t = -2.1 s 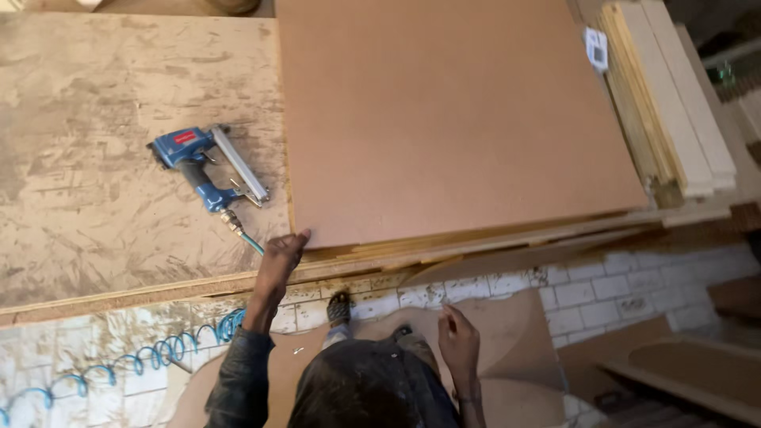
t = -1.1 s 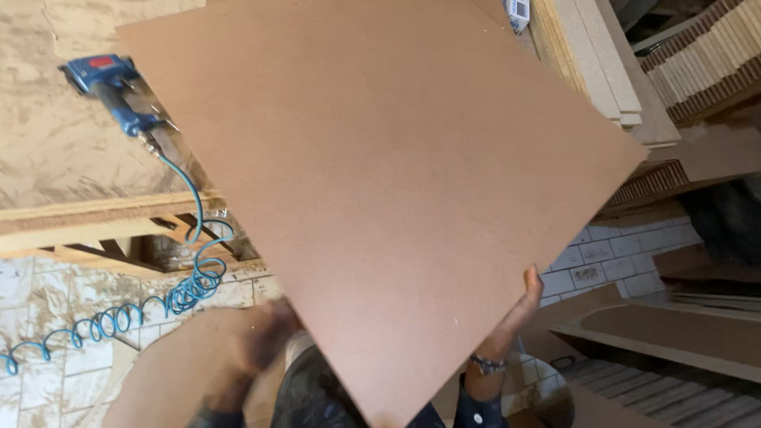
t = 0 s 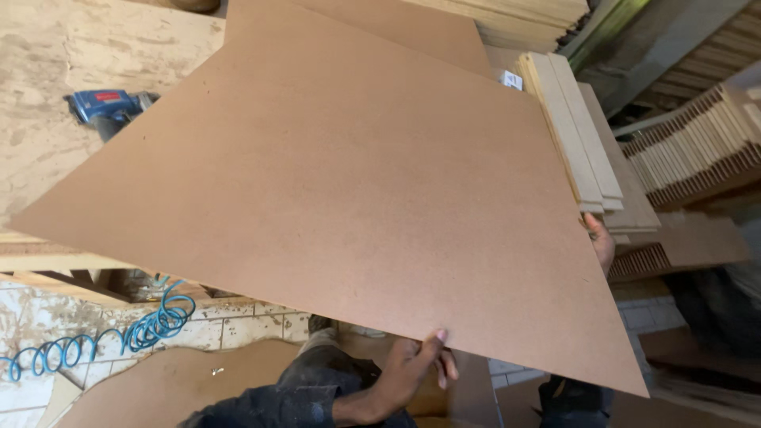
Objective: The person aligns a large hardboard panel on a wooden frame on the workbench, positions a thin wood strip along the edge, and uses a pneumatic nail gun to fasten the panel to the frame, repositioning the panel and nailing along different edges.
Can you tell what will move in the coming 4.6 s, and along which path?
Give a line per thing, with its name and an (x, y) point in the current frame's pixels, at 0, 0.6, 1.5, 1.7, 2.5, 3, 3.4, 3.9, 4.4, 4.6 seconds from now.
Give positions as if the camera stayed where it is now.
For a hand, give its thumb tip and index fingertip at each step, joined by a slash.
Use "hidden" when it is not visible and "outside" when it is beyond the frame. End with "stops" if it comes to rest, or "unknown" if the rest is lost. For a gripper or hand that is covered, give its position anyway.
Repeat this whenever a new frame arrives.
large brown hardboard panel: (357, 184) (362, 123) (373, 105) (373, 106) (377, 97) (369, 96) stops
left hand: (441, 331)/(452, 358) (455, 244)/(461, 262) (209, 187)/(199, 171) (208, 184)/(202, 170) (241, 115)/(202, 112) (248, 105)/(220, 110) (247, 104)/(212, 106) (242, 86)/(213, 97) (286, 121)/(265, 87) (396, 215)/(390, 185)
right hand: (590, 216)/(562, 216) (517, 166)/(529, 149) (501, 151)/(506, 144) (499, 142)/(505, 136) (501, 133)/(512, 128) (502, 131)/(512, 127) (507, 133)/(513, 127) (510, 133)/(514, 126) (508, 132)/(513, 128) (508, 139)/(519, 128)

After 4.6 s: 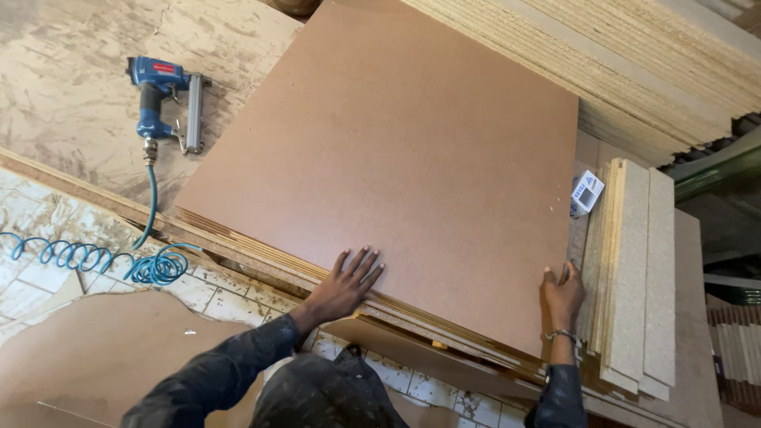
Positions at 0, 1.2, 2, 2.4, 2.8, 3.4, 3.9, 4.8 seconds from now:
large brown hardboard panel: (404, 160) (394, 154) (394, 154) (394, 154) (394, 154) (396, 158) (389, 167) (379, 186)
pale chipboard strip: (630, 264) (634, 265) (658, 271) (585, 244) (369, 332) (396, 396) (356, 312) (332, 303)
left hand: (372, 300)/(381, 264) (363, 289)/(371, 275) (368, 290)/(373, 276) (392, 265)/(396, 247) (284, 296)/(287, 288) (276, 252)/(293, 250) (267, 248)/(283, 241) (211, 236)/(229, 230)
right hand: (550, 265)/(571, 258) (617, 308)/(657, 314) (649, 302)/(649, 310) (509, 310)/(519, 300) (416, 365)/(413, 354) outside (397, 341)/(404, 331) (484, 354)/(488, 355)

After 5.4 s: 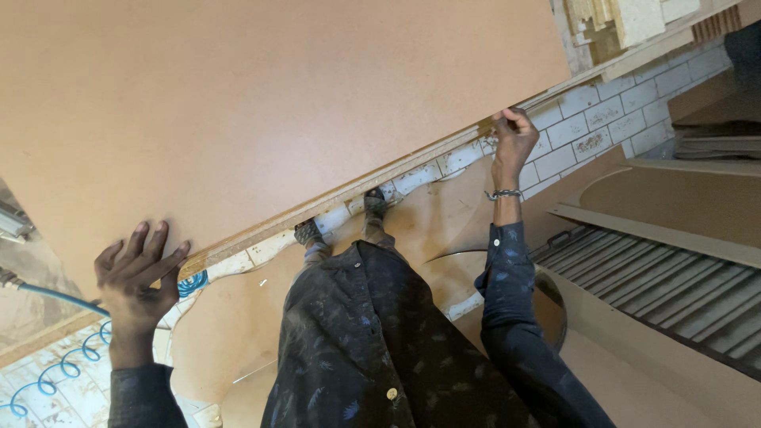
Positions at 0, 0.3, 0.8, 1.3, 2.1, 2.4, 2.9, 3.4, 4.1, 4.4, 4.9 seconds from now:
pale chipboard strip: (339, 190) (349, 187) (355, 170) (340, 171) (323, 178) (323, 176) (319, 174) (329, 164) hidden hidden hidden
blue pneumatic nail gun: (12, 224) (12, 224) (12, 224) (12, 224) (12, 224) (12, 224) (12, 224) (12, 224) outside outside (394, 133)
left hand: (172, 257)/(185, 247) (174, 252)/(190, 238) (202, 255)/(182, 246) (176, 245)/(176, 246) (158, 248)/(159, 247) (157, 247)/(159, 246) (161, 242)/(162, 245) (179, 224)/(179, 222) (183, 275)/(203, 281) (130, 326)/(149, 334) (220, 230)/(189, 191)
right hand: (494, 112)/(499, 110) (500, 106)/(505, 105) (501, 92)/(504, 90) (498, 90)/(500, 87) (490, 92)/(491, 94) (487, 94)/(490, 94) (488, 92)/(489, 92) (473, 137)/(470, 128) outside outside (422, 141)/(392, 166)

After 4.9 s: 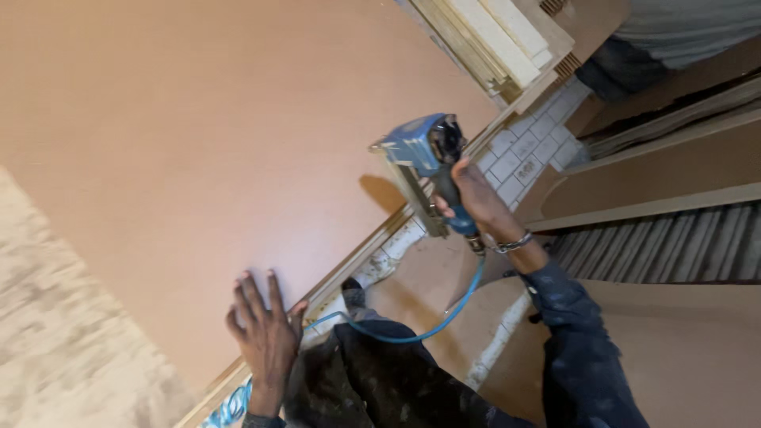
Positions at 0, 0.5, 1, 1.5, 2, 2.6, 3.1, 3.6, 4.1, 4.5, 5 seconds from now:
blue pneumatic nail gun: (428, 169) (488, 149) (480, 163) (329, 262) (413, 207) (457, 175) (427, 196) (445, 186) (454, 175) (366, 202) (103, 250)
left hand: (302, 299)/(270, 272) (311, 306)/(271, 282) (320, 301)/(282, 269) (313, 304)/(260, 270) (311, 302)/(270, 283) (303, 311)/(267, 296) (303, 310)/(275, 293) (303, 307)/(276, 291) (304, 309)/(273, 294) (309, 296)/(284, 276) (320, 334)/(290, 325)
right hand: (463, 157)/(438, 190) (498, 123)/(506, 163) (493, 133)/(484, 172) (339, 252)/(360, 261) (411, 194)/(441, 215) (472, 144)/(458, 182) (433, 171)/(446, 207) (449, 162)/(464, 198) (459, 155)/(469, 190) (380, 219)/(358, 187) (106, 291)/(118, 263)

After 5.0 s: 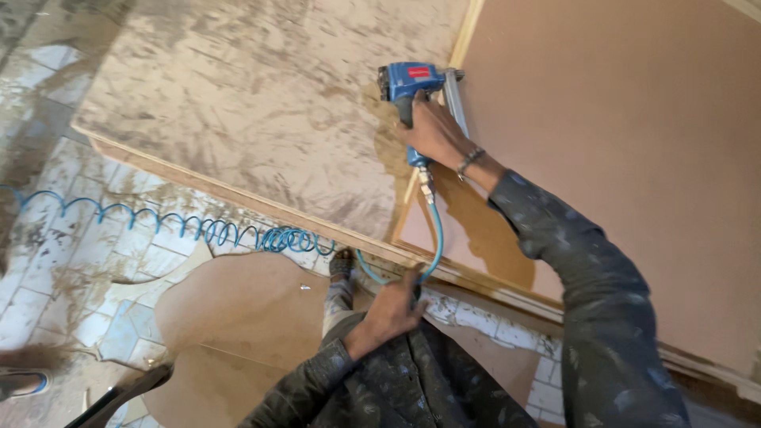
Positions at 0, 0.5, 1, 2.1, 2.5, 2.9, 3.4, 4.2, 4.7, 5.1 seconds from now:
large brown hardboard panel: (618, 155) (618, 155) (615, 150) (677, 164) (668, 232) stops
blue pneumatic nail gun: (422, 107) (361, 93) stops
large brown hardboard panel: hidden hidden hidden (676, 373) (676, 373) (676, 373) (680, 388) (591, 413) outside outside
left hand: (430, 296)/(421, 266) (332, 235)/(326, 215) (437, 132)/(415, 108) (422, 107)/(409, 84) (495, 284)/(509, 254) (485, 274)/(511, 257) (504, 287)/(521, 270) (411, 260)/(431, 195) unknown
right hand: (395, 125)/(413, 120) (429, 190)/(428, 175) (675, 286)/(714, 296) (710, 263)/(722, 259) (680, 290)/(709, 284) (532, 341)/(539, 325) (531, 338)/(544, 322) outside outside outside

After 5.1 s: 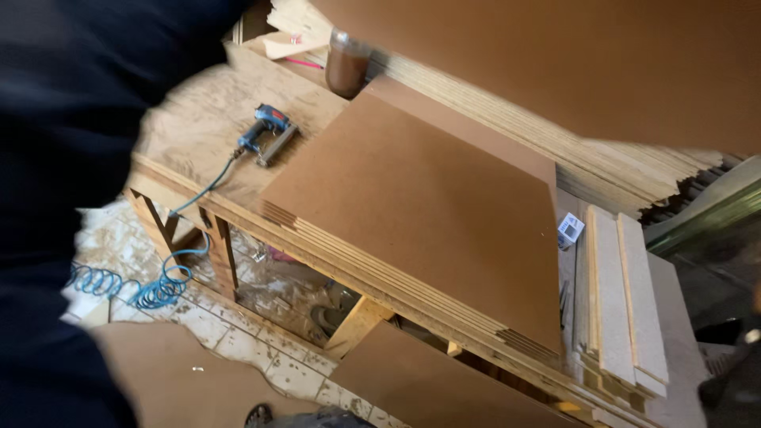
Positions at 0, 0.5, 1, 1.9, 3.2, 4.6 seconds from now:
large brown hardboard panel: (571, 53) (426, 225) (413, 205) (425, 184) (427, 195) (418, 198)
right hand: (727, 144)/(700, 142) outside/(623, 378) (539, 391)/(558, 395) (534, 337)/(568, 337) (551, 298)/(564, 295) (610, 324)/(647, 325)

